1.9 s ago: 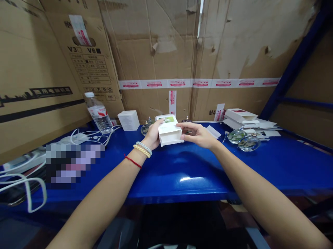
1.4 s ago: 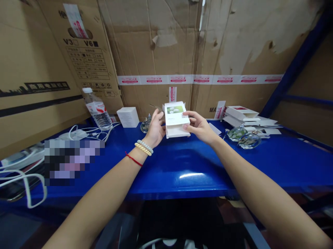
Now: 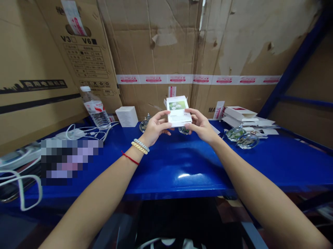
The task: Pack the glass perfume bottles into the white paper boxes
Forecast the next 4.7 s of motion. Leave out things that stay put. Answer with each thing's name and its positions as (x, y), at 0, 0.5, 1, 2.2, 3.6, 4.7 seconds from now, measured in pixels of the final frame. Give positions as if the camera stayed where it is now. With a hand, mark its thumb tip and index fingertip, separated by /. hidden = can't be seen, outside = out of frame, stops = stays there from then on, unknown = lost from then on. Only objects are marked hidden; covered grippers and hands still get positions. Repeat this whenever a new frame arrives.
white paper box with green picture: (178, 111) (178, 112) (178, 114) (175, 130) (186, 133) (187, 131)
left hand: (172, 125)/(170, 112) (174, 126)/(170, 114) (176, 125)/(170, 113) (174, 140)/(174, 129) (164, 143)/(156, 138) outside
right hand: (184, 125)/(184, 111) (184, 125)/(183, 110) (184, 125)/(183, 112) (206, 121)/(205, 116) (185, 143)/(180, 135) (185, 143)/(181, 135)

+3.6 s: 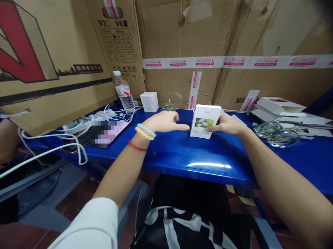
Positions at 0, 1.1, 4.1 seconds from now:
white paper box with green picture: (205, 122) (206, 121) (222, 138)
left hand: (185, 127)/(176, 122) (55, 153)/(64, 151) unknown

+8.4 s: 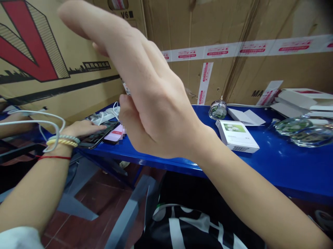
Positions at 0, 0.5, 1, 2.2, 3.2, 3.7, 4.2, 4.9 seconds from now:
white paper box with green picture: (237, 136) (237, 136) (237, 136) (223, 136) (218, 114) (209, 116) (214, 127) (214, 127)
plain white cardboard insert: (246, 118) (246, 118) (246, 118) hidden (237, 114) (251, 111) (293, 58) (233, 94)
right hand: (120, 116)/(143, 77) (134, 116)/(157, 91) (173, 102)/(133, 65) (224, 120)/(226, 121) (233, 117)/(242, 115) (249, 108)/(249, 110) (290, 74)/(286, 72) (245, 107)/(241, 108)

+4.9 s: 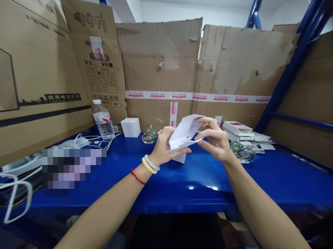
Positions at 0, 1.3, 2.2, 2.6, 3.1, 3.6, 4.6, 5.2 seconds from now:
plain white cardboard insert: (186, 133) (187, 132) (184, 140) (178, 140) (179, 140) (194, 127) (205, 122) (194, 131)
left hand: (191, 152)/(181, 133) (189, 140)/(182, 131) (175, 127)/(169, 120) (168, 124)/(169, 128) (170, 127)/(169, 132) (166, 127)/(161, 125) (174, 153)/(180, 130) unknown
right hand: (197, 141)/(195, 141) (196, 139)/(202, 128) (188, 139)/(187, 118) (181, 143)/(182, 121) (186, 137)/(179, 121) (201, 124)/(197, 121) (213, 126)/(205, 119) (203, 135)/(199, 120)

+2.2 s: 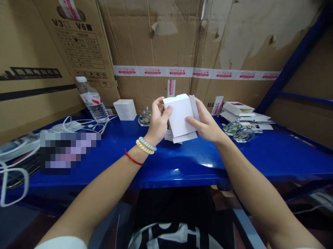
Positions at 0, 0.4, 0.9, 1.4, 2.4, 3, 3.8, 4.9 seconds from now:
white paper box with green picture: (169, 136) (169, 136) (169, 136) (169, 136) (178, 135) (176, 137) (173, 140) (173, 141)
plain white cardboard insert: (182, 118) (174, 119) (175, 119) (192, 105) (205, 99) (193, 109) (191, 115) (178, 117)
left hand: (171, 106)/(165, 99) (163, 102)/(165, 107) (166, 104)/(165, 112) (161, 106)/(156, 104) (171, 134)/(177, 110) unknown
right hand: (185, 119)/(185, 95) (178, 122)/(180, 99) (184, 115)/(176, 99) (201, 102)/(197, 99) (214, 103)/(206, 97) (203, 112)/(199, 97) (200, 119)/(195, 105) (185, 125)/(181, 111)

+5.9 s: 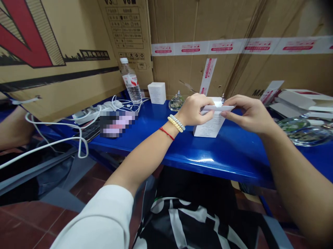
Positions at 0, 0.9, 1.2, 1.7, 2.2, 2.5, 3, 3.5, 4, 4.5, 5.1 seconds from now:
white paper box with green picture: (209, 125) (208, 125) (208, 125) (209, 124) (210, 121) (214, 121) (220, 126) (218, 124) (222, 120) (207, 107) (200, 108)
plain white cardboard insert: (217, 107) (215, 107) (216, 109) (212, 106) (214, 105) (218, 106) (229, 112) (222, 111) (227, 108) (208, 92) (201, 94)
round glass perfume bottle: hidden hidden hidden hidden hidden hidden hidden hidden (227, 98) (221, 107) (220, 111)
left hand: (213, 113)/(213, 113) (216, 113)/(208, 118) (216, 118)/(211, 117) (220, 112)/(213, 115) (204, 96)/(208, 96) (208, 109)/(215, 105) (228, 119)/(227, 107) (214, 103)/(214, 90) (216, 129)/(225, 108) (204, 111)/(205, 92) (203, 107)/(198, 90)
right hand: (221, 115)/(223, 112) (221, 112)/(218, 117) (215, 123)/(215, 113) (220, 111)/(220, 113) (224, 113)/(226, 112) (228, 113)/(227, 106) (236, 109)/(230, 105) (229, 112)/(224, 107) (249, 91)/(232, 96) (222, 111)/(225, 102) (224, 116)/(222, 111)

